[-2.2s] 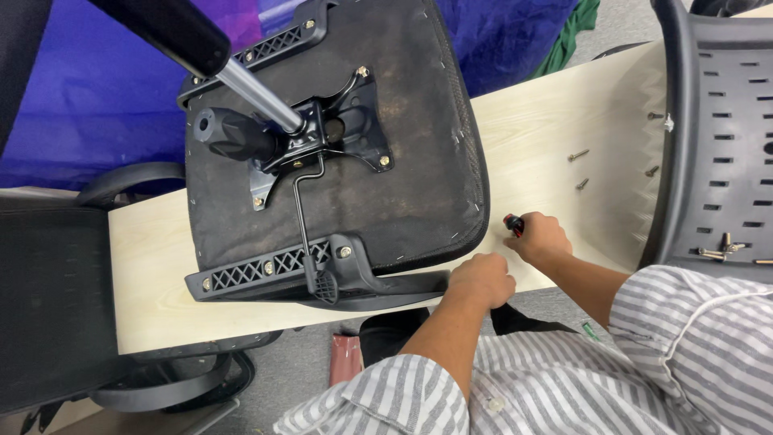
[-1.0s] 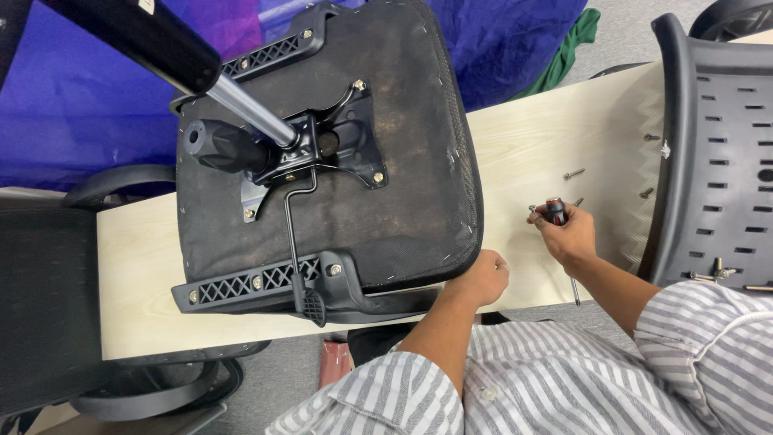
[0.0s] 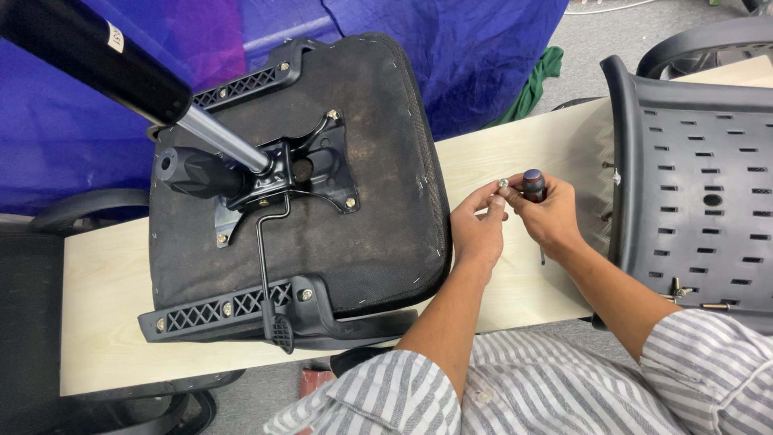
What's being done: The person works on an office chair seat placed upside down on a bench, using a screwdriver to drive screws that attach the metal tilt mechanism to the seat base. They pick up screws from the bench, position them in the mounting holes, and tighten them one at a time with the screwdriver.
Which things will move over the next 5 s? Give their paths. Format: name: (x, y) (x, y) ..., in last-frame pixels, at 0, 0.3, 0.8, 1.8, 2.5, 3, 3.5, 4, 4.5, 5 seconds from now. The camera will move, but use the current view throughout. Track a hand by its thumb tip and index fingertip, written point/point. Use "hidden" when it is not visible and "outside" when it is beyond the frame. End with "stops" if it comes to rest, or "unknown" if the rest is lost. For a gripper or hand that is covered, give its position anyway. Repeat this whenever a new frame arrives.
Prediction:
red and black screwdriver: (536, 203) (534, 251) (563, 244) (531, 255) (537, 240) (518, 213) (443, 221) (377, 232) (284, 259) (216, 255)
short silver screw: (502, 184) (508, 215) (514, 257) stops
short silver screw: hidden hidden (544, 227) (502, 220) (495, 209) (468, 182) (380, 212) (304, 232) (197, 248) (135, 256)
left hand: (501, 198)/(501, 183) (497, 223)/(482, 209) (500, 228)/(498, 222) (487, 232)/(492, 223) (496, 219)/(491, 210) (468, 186)/(467, 179) (382, 207)/(371, 197) (308, 224)/(302, 217) (216, 242)/(215, 232) (162, 243)/(160, 233)
right hand: (502, 191)/(504, 190) (504, 239)/(517, 242) (540, 235)/(556, 229) (506, 227)/(505, 221) (504, 217)/(499, 208) (478, 184)/(474, 177) (403, 212)/(387, 202) (332, 226)/(317, 217) (230, 247)/(223, 237) (158, 244)/(182, 240)

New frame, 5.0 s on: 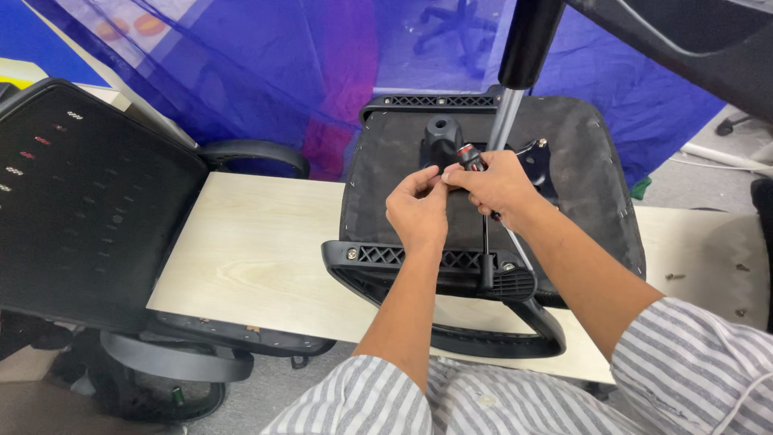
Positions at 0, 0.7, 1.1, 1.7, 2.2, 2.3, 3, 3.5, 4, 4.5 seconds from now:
red and black screwdriver: (493, 203) (456, 203) (451, 239) (488, 253) (505, 252) (508, 255) (507, 246) (479, 198) (479, 199) (484, 206)
short silver screw: (442, 176) (412, 181) (422, 216) (452, 237) (474, 241) (475, 242) hidden hidden hidden hidden
black office chair seat with armrests and wheeled base: (489, 187) (489, 187) (501, 179) (500, 184) (507, 189) (506, 188) (520, 189) (514, 186) (502, 185) (502, 185)
left hand: (446, 177)/(434, 170) (412, 183)/(397, 170) (390, 223)/(369, 208) (374, 239)/(353, 232) (381, 239)/(357, 250) (386, 236)/(358, 255) (399, 244)/(379, 265) (396, 244)/(367, 268) (399, 247)/(369, 270) (421, 184)/(398, 179)
right hand: (447, 176)/(458, 181) (417, 184)/(434, 199) (426, 209)/(429, 209) (452, 230)/(460, 235) (474, 234)/(478, 240) (475, 235)/(480, 241) (470, 217)/(489, 234) (462, 216)/(486, 210) (462, 223)/(486, 213) (462, 227)/(481, 230)

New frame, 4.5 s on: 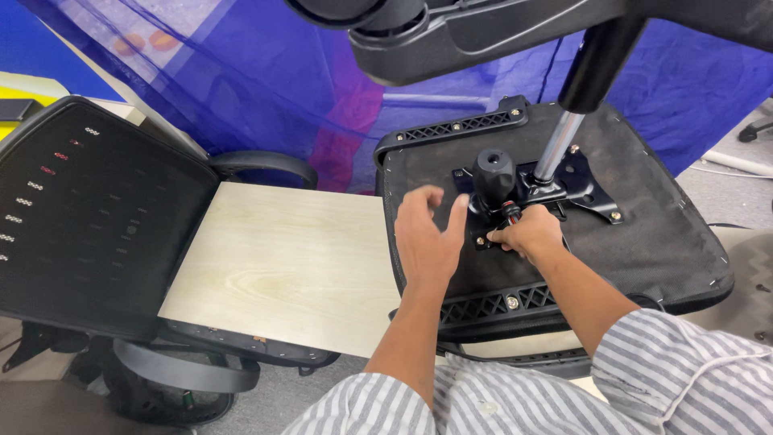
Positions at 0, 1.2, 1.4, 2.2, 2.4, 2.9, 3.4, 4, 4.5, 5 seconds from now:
red and black screwdriver: (513, 217) (504, 222) (494, 213) (519, 254) (520, 258) (523, 255) (533, 236) (489, 107) (490, 117) (478, 106)
short silver screw: hidden (469, 194) (460, 177) (458, 169) (459, 160) (460, 158) (464, 157) (459, 170) stops
left hand: (465, 198)/(440, 193) (449, 96)/(448, 100) (454, 167)/(452, 169) (452, 164)/(454, 168) (455, 154)/(457, 157) (455, 154)/(454, 158) (459, 153)/(462, 153) (454, 164)/(463, 156) (446, 189)/(457, 160) (448, 193)/(458, 163)
right hand: (491, 238)/(511, 242) (471, 201)/(472, 197) (461, 187)/(467, 185) (490, 223)/(490, 232) (490, 225)/(489, 233) (492, 221)/(493, 231) (493, 209)/(494, 221) (494, 68)/(499, 84) (497, 109)/(508, 92) (475, 95)/(486, 64)

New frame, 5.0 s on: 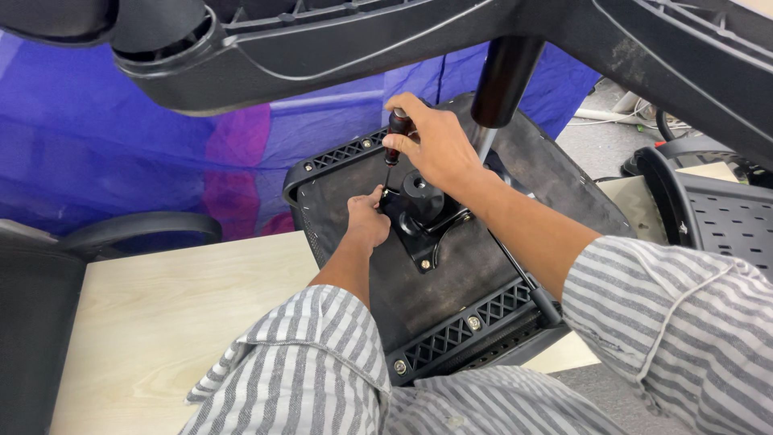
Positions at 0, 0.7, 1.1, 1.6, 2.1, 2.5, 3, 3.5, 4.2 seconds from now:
red and black screwdriver: (393, 150) (376, 147) (380, 147) (374, 147) (379, 146) (383, 149) (379, 148) (378, 151) (382, 156)
short silver screw: (385, 191) (379, 193) (375, 195) (375, 196) (379, 197) (377, 199) (380, 198) (379, 199) (377, 206)
left hand: (379, 224)/(381, 191) (384, 224)/(376, 200) (386, 229)/(377, 204) (393, 244)/(381, 214) (406, 261)/(392, 224) (405, 266)/(389, 225) (405, 266)/(391, 224) (404, 267)/(389, 224) (412, 289)/(397, 244)
right hand: (386, 140)/(390, 106) (366, 128)/(368, 106) (378, 115)/(378, 99) (371, 118)/(371, 100) (379, 124)/(386, 109) (385, 125)/(389, 108) (376, 126)/(372, 106) (376, 131)/(366, 107) (388, 128)/(380, 104)

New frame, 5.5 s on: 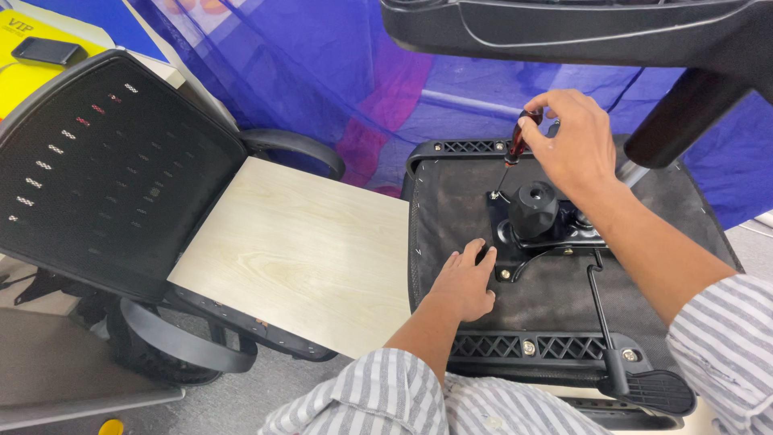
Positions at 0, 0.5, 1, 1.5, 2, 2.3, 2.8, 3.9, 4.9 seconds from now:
right hand: (525, 123)/(533, 111) (525, 129)/(529, 110) (519, 143)/(523, 118) (520, 139)/(529, 122) (520, 136)/(529, 123) (529, 136)/(532, 116) (514, 132)/(519, 111) (519, 129)/(521, 116) (514, 124)/(533, 111)

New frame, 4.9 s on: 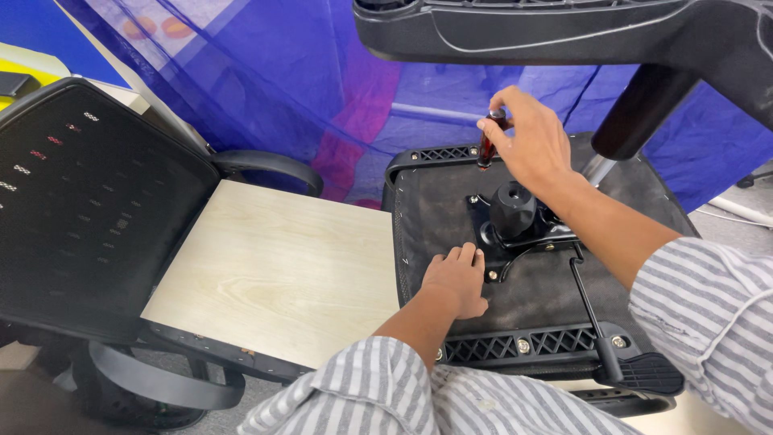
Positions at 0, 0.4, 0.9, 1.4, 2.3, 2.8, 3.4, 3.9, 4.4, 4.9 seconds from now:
right hand: (481, 125)/(497, 112) (493, 127)/(491, 107) (479, 123)/(492, 110) (499, 128)/(499, 101) (508, 127)/(506, 107) (505, 125)/(504, 108) (502, 127)/(520, 114) (493, 131)/(504, 101) (504, 129)/(492, 107) (494, 132)/(490, 110)

